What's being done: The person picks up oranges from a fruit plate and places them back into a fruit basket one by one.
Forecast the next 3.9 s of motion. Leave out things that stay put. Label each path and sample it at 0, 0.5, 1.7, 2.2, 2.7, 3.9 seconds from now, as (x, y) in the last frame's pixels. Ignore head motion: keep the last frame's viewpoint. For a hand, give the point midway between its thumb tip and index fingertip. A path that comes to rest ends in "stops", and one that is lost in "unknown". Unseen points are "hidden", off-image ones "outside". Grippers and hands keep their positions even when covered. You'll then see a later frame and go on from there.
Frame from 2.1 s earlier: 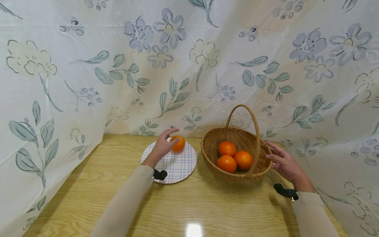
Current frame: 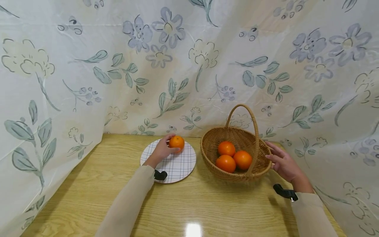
orange: (176, 144) (178, 144) (195, 140) (209, 139) (225, 133) (238, 138)
left hand: (178, 142) (180, 142) (198, 137) (212, 137) (228, 132) (241, 136)

